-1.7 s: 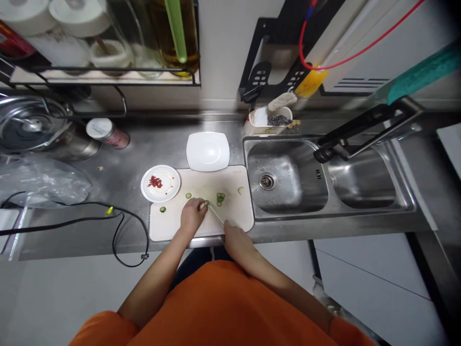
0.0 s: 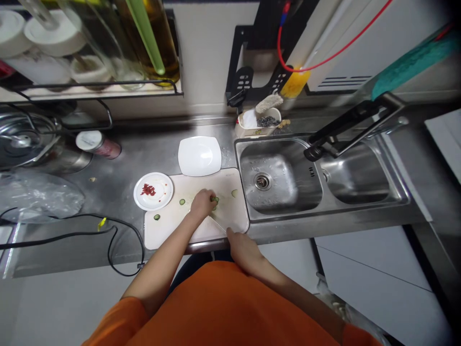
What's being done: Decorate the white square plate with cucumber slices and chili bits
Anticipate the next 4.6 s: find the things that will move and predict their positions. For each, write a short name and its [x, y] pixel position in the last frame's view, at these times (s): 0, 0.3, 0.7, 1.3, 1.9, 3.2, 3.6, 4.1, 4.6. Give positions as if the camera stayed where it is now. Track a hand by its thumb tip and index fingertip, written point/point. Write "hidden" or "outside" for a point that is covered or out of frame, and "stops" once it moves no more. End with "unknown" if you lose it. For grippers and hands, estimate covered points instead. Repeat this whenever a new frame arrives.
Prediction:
kitchen knife with black handle: [221, 226] [221, 225] [221, 224] [212, 219] [211, 218] [219, 223] stops
cucumber slice: [215, 200] [216, 201] [199, 206] [200, 205] [200, 205] [182, 201] hidden hidden hidden
cucumber slice: hidden hidden hidden hidden hidden hidden [215, 202] [214, 202] [201, 204]
left hand: [214, 201]/[215, 198] [212, 201]/[214, 201] [197, 206]/[199, 205] [197, 208]/[199, 205] [197, 208]/[199, 206] [185, 202]/[187, 198] [211, 201]/[214, 197] [210, 204]/[213, 204] [200, 203]/[200, 202]
right hand: [238, 241]/[229, 237] [238, 242]/[229, 237] [238, 241]/[229, 235] [227, 234]/[220, 225] [226, 235]/[219, 228] [237, 243]/[228, 236] stops

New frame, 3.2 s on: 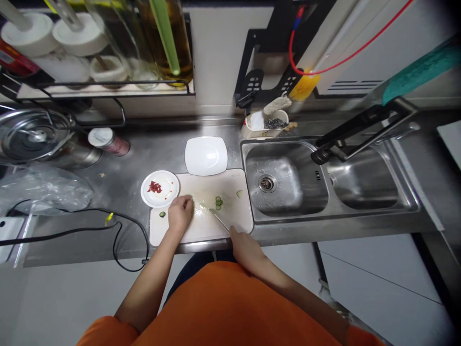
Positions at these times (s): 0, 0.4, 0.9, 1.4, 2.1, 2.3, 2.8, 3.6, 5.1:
kitchen knife with black handle: [223, 223] [225, 224] [225, 223] [224, 222] [216, 219] [216, 219] [214, 219] [223, 224] [223, 221]
cucumber slice: hidden [220, 202] [219, 202] [206, 204] [204, 205] [204, 205] [204, 206] [193, 201] hidden
left hand: [191, 200]/[193, 197] [216, 200]/[219, 197] [215, 203]/[218, 204] [205, 203]/[205, 202] [201, 208]/[202, 209] [201, 208]/[202, 209] [201, 208]/[202, 205] [193, 204]/[194, 203] [207, 202]/[208, 203]
right hand: [241, 244]/[232, 236] [240, 241]/[232, 236] [241, 241]/[232, 235] [241, 241]/[233, 234] [231, 237]/[224, 228] [231, 237]/[224, 229] [229, 237]/[222, 230] [239, 243]/[231, 238] [241, 242]/[232, 235]

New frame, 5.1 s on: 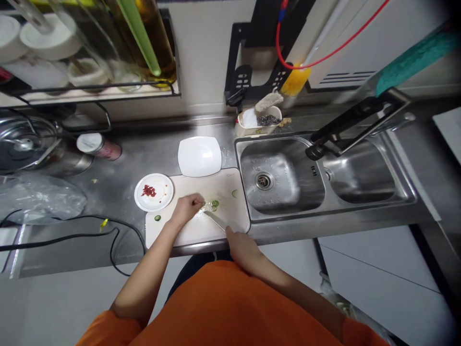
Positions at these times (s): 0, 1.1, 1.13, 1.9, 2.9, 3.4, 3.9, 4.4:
cucumber slice: [204, 204] [201, 207] [201, 207] [200, 206] [182, 202] hidden hidden hidden
cucumber slice: hidden hidden hidden hidden hidden [213, 207] [213, 207] [198, 204]
left hand: [202, 203]/[203, 205] [198, 209]/[200, 206] [198, 209]/[200, 206] [197, 209]/[200, 206] [178, 204]/[181, 201] [211, 209]/[211, 207] [210, 208]/[211, 209] [196, 204]/[199, 205]
right hand: [237, 242]/[228, 235] [227, 236]/[222, 230] [227, 235]/[222, 230] [226, 238]/[220, 230] [237, 244]/[228, 238] [239, 246]/[232, 242] [239, 248]/[232, 242] [238, 243]/[228, 234]

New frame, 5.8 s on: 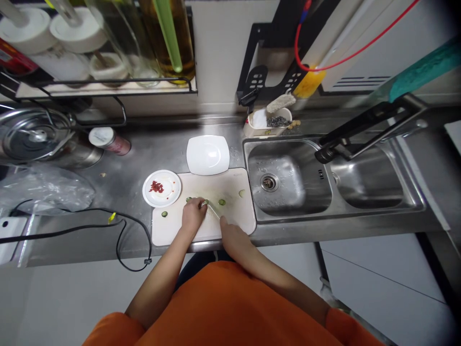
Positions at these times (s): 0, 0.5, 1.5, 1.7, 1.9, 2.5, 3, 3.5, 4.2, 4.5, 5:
kitchen knife with black handle: [217, 214] [222, 219] [225, 221] [225, 220] [226, 220] [226, 220] [226, 218] [220, 216] [217, 213] [217, 214] [221, 219]
cucumber slice: hidden hidden hidden [223, 201] [222, 201] [222, 201] [209, 201] stops
left hand: [204, 205]/[206, 203] [204, 204]/[206, 206] [214, 201]/[217, 197] [220, 202]/[225, 202] [219, 203]/[224, 203] [222, 202]/[224, 204] [207, 200]/[208, 201] [204, 204]/[206, 201] [204, 204]/[206, 201] [204, 204]/[205, 201] [204, 205]/[206, 206]
right hand: [231, 233]/[223, 225] [240, 238]/[232, 230] [241, 238]/[233, 232] [241, 237]/[233, 230] [242, 237]/[233, 231] [242, 237]/[234, 229] [243, 240]/[234, 230] [236, 235]/[228, 224] [232, 233]/[225, 224] [230, 231]/[223, 223] [237, 237]/[230, 231]

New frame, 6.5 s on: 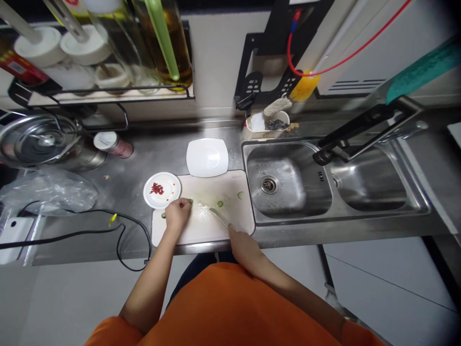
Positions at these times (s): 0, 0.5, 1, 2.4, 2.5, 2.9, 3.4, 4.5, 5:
cucumber slice: [220, 204] [220, 204] [221, 204] [207, 203] [207, 203] [206, 202] [206, 202] [189, 201] [189, 201]
left hand: [188, 203]/[190, 205] [192, 200]/[192, 195] [218, 205]/[220, 204] [204, 205]/[206, 201] [203, 205]/[206, 201] [204, 205]/[206, 201] [204, 205]/[206, 202] [188, 201]/[187, 203] [188, 204]/[189, 201]
right hand: [238, 241]/[230, 230] [239, 240]/[230, 230] [239, 239]/[231, 232] [234, 231]/[227, 223] [233, 231]/[227, 223] [232, 231]/[225, 224] [229, 230]/[223, 222] [239, 239]/[230, 226] [240, 239]/[230, 227]

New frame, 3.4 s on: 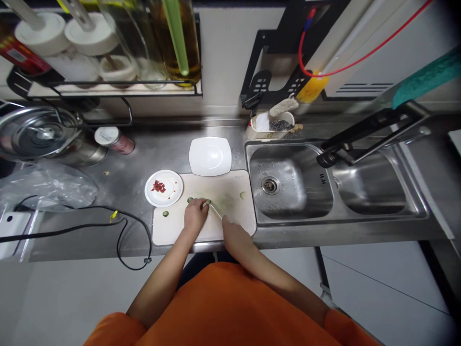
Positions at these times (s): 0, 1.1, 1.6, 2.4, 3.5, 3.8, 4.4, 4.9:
kitchen knife with black handle: [218, 213] [224, 218] [224, 219] [247, 194] [247, 214] stops
white square plate: [210, 157] [210, 157] [210, 157] [210, 157] [210, 157] [211, 156] [216, 181] [216, 188]
cucumber slice: [208, 202] [191, 200] [190, 200] [190, 200] [190, 200] [190, 200] hidden hidden
left hand: [206, 204]/[208, 201] [190, 200]/[189, 202] [190, 203]/[191, 200] [197, 214]/[200, 209] [190, 172]/[187, 167] [193, 163]/[191, 164] [195, 188]/[193, 190] [196, 195]/[194, 196]
right hand: [231, 231]/[225, 222] [241, 240]/[232, 226] [242, 239]/[232, 228] [248, 216]/[245, 199] [240, 174]/[240, 175] [233, 162]/[232, 161] [240, 187]/[239, 183] [239, 194]/[239, 192]

